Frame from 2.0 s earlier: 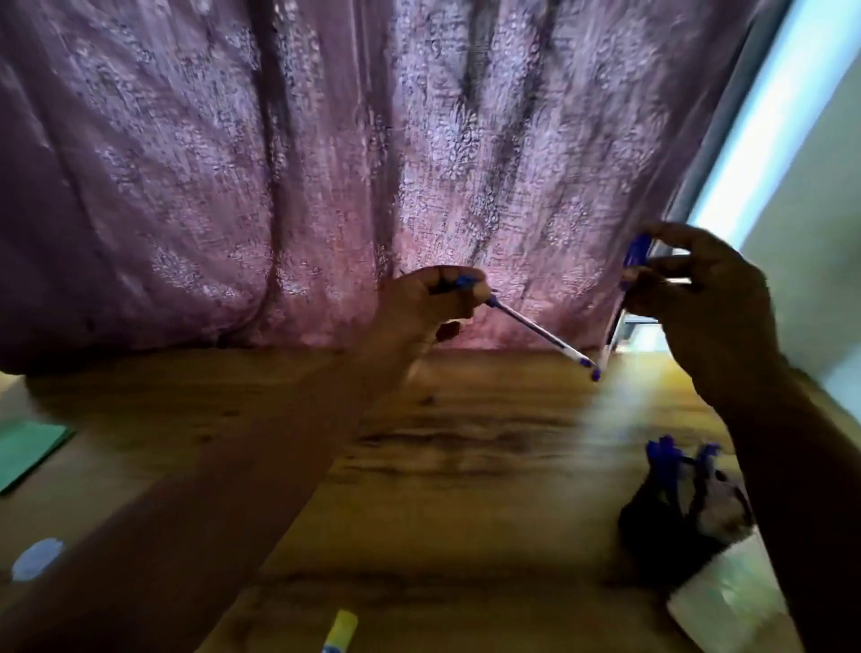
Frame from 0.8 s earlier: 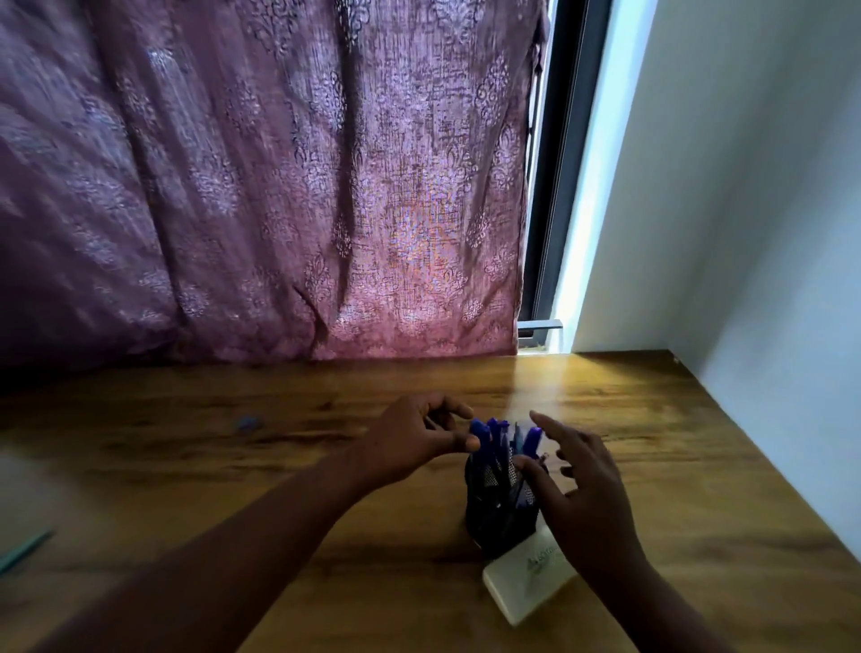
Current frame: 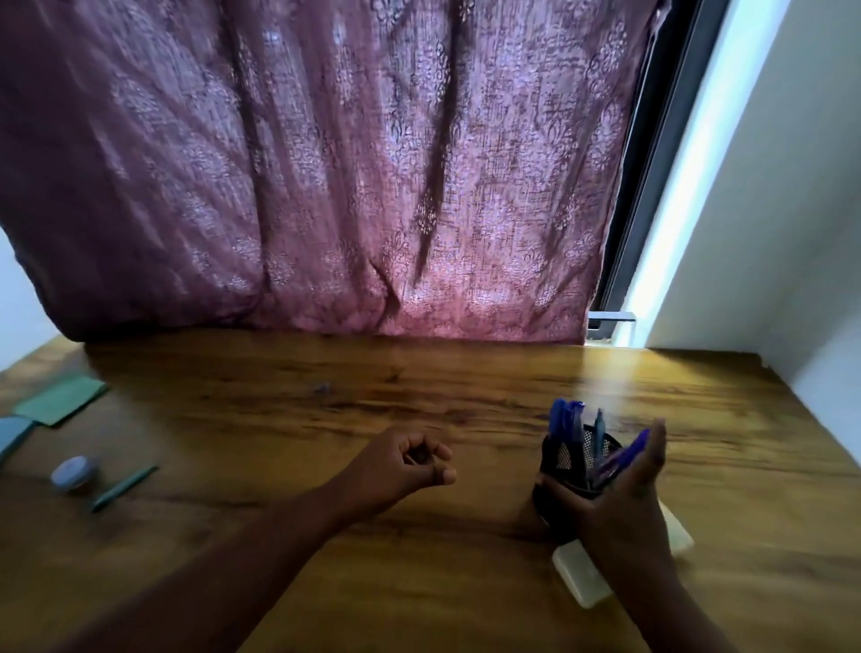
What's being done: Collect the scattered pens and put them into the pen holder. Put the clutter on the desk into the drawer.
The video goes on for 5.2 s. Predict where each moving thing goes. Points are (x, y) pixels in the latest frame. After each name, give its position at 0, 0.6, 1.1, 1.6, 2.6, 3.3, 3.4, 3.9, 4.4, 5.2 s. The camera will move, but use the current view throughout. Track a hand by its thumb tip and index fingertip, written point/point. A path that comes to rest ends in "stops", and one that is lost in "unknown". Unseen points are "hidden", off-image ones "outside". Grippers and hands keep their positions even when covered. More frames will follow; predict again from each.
black mesh pen holder: (576, 482) (740, 419) (751, 417) (733, 421) stops
left hand: (462, 477)/(450, 460) (475, 498)/(462, 480) (485, 506)/(478, 492) (423, 516)/(417, 501) outside/(40, 546) outside outside outside outside outside
right hand: (539, 487)/(661, 413) (710, 394)/outside (735, 421)/outside (420, 514)/(431, 462) (81, 552)/(168, 512) (65, 563)/(144, 487) (77, 561)/(148, 490) (89, 560)/(152, 503) (108, 548)/(151, 496) outside/(112, 593)

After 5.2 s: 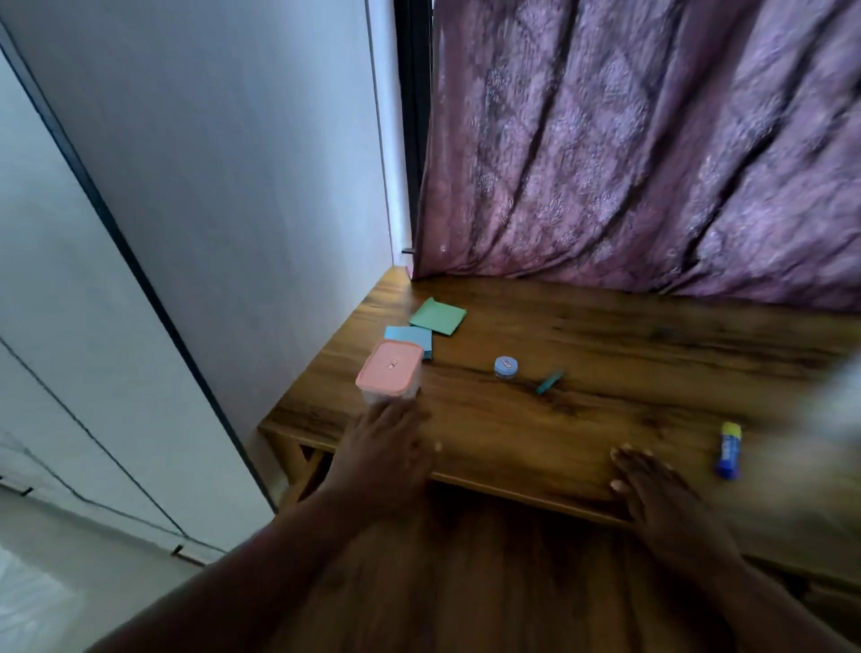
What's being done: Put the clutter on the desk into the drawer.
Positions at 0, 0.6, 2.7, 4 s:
clear box with pink lid: (390, 373) (356, 475) (281, 590) (281, 590)
small round blue-lidded jar: (506, 366) (506, 366) (506, 366) (468, 492)
slim teal cutter: (550, 382) (550, 382) (550, 382) (535, 466)
left hand: (443, 440)/(433, 399) (368, 523)/(365, 444) unknown

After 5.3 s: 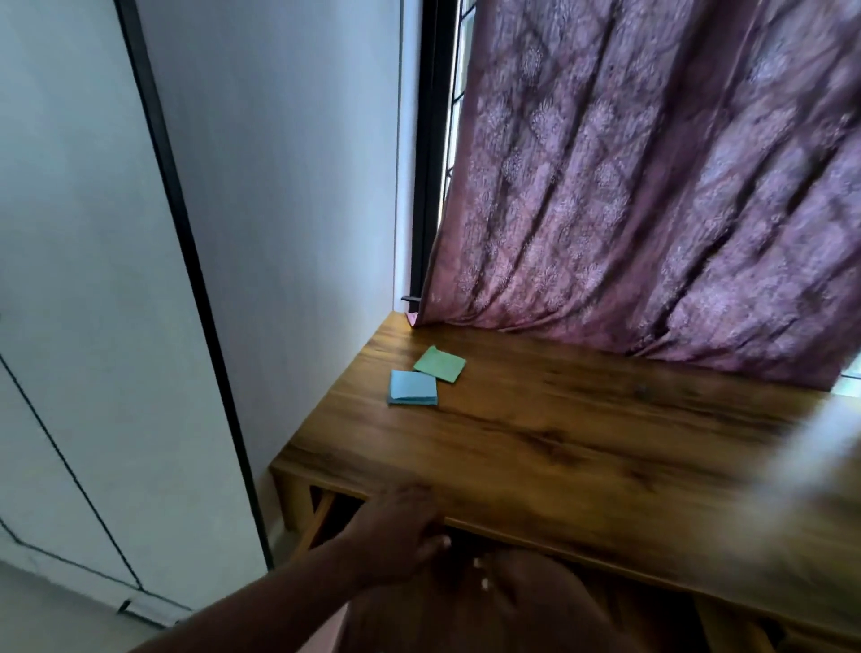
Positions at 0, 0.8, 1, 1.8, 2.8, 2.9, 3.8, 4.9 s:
blue sticky note pad: (413, 388) (415, 385) (419, 394) (522, 587) hidden hidden hidden outside
green sticky note pad: (440, 364) (441, 362) (466, 374) (604, 602) hidden hidden hidden hidden
small blue sharpener: (679, 389) (679, 389) (679, 389) (679, 389) hidden hidden (735, 412) hidden
left hand: (450, 537)/(443, 516) (449, 413)/(418, 381) (450, 425)/(421, 391) (517, 622)/(542, 571) (759, 464)/(742, 417) (727, 439)/(707, 393) (685, 422)/(657, 412) unknown
right hand: (478, 583)/(464, 564) (428, 383)/(436, 365) (438, 393)/(458, 377) outside/(602, 630) outside outside outside unknown

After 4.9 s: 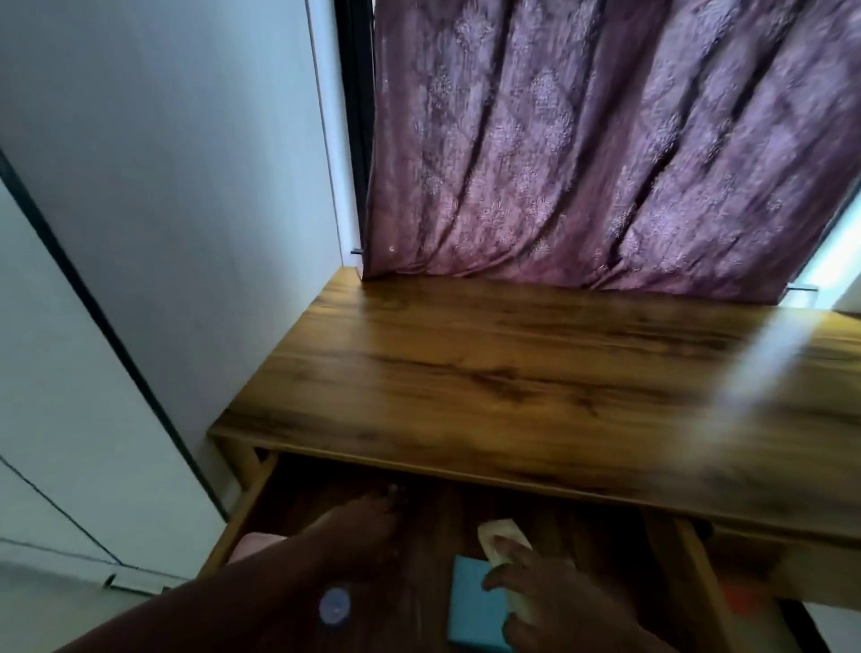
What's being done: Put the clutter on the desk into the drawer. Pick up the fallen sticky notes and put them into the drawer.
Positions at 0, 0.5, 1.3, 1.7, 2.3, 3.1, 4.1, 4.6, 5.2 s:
wooden desk drawer: (457, 565) (457, 565) (462, 599) (465, 578) (475, 541) (472, 523) (471, 472) stops

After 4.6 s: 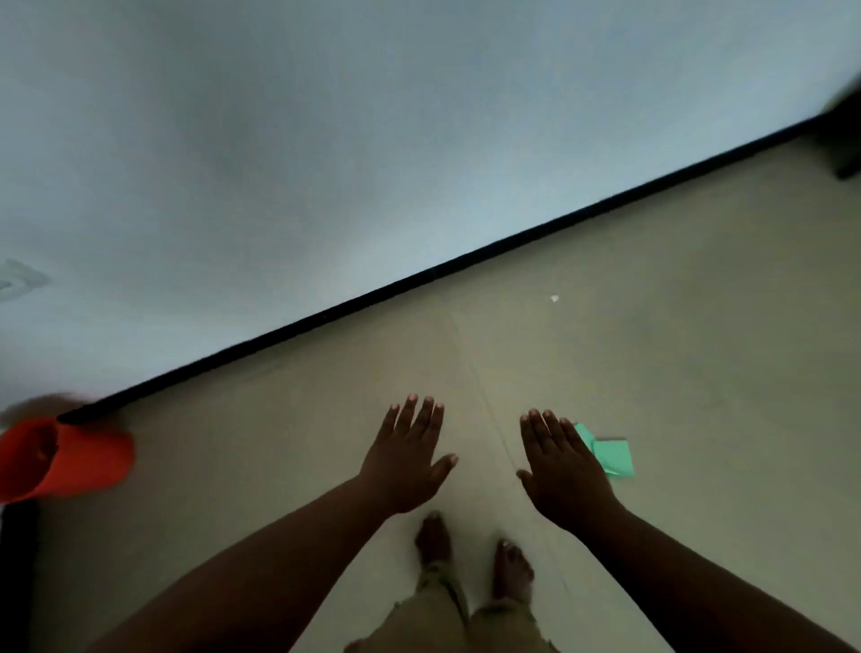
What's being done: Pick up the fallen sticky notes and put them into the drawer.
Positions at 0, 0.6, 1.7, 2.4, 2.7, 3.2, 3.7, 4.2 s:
green sticky note pad: (583, 439) (583, 439) (583, 447) (574, 448) (558, 450) (439, 417) (176, 646) outside
green sticky note pad: (613, 458) (613, 458) (611, 455) (609, 474) (583, 478) (502, 419) (281, 508) outside
left hand: (458, 454)/(441, 400) (574, 459)/(584, 422) (579, 453)/(573, 427) (559, 448)/(567, 438) (545, 449)/(570, 434) (420, 426)/(437, 388) outside/(138, 620) outside
right hand: (525, 478)/(535, 434) (649, 528)/(684, 509) (603, 468)/(637, 464) (604, 494)/(615, 481) (583, 482)/(588, 457) (504, 425)/(487, 391) (280, 517)/(237, 495) outside

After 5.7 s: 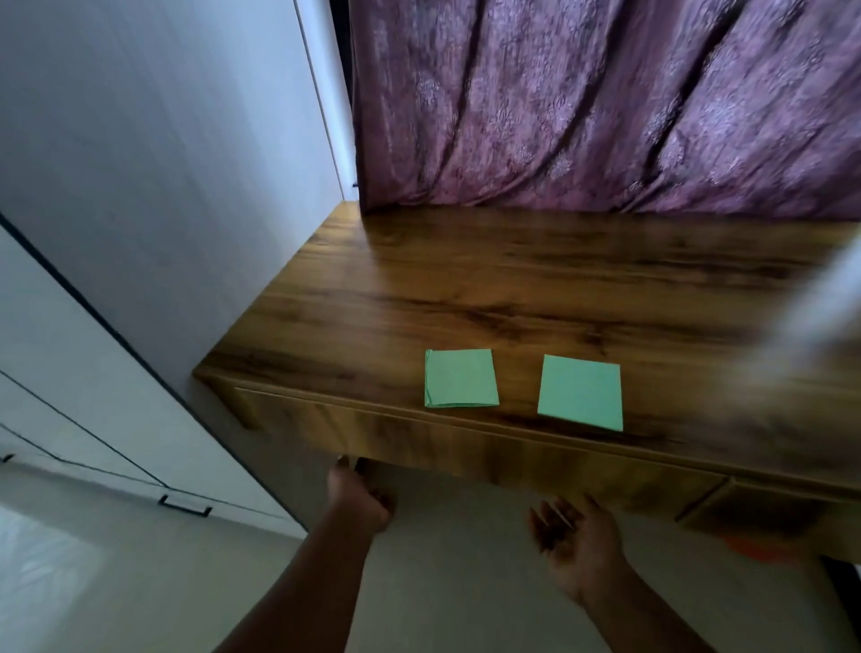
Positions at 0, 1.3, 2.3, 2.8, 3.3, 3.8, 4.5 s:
wooden desk drawer: (471, 451) (471, 451) (416, 573) (427, 574) stops
green sticky note pad: (460, 378) (460, 378) (460, 378) (458, 377) (489, 510) (498, 464) (472, 466)
green sticky note pad: (581, 392) (581, 392) (581, 392) (571, 390) (576, 511) (537, 469) (546, 486)
left hand: (354, 448)/(378, 455) (370, 566)/(360, 483) unknown
right hand: (572, 490)/(548, 499) (537, 608)/(553, 544) outside (533, 427)/(564, 357) (583, 567)/(576, 492) (537, 483)/(529, 448) outside/(513, 606)

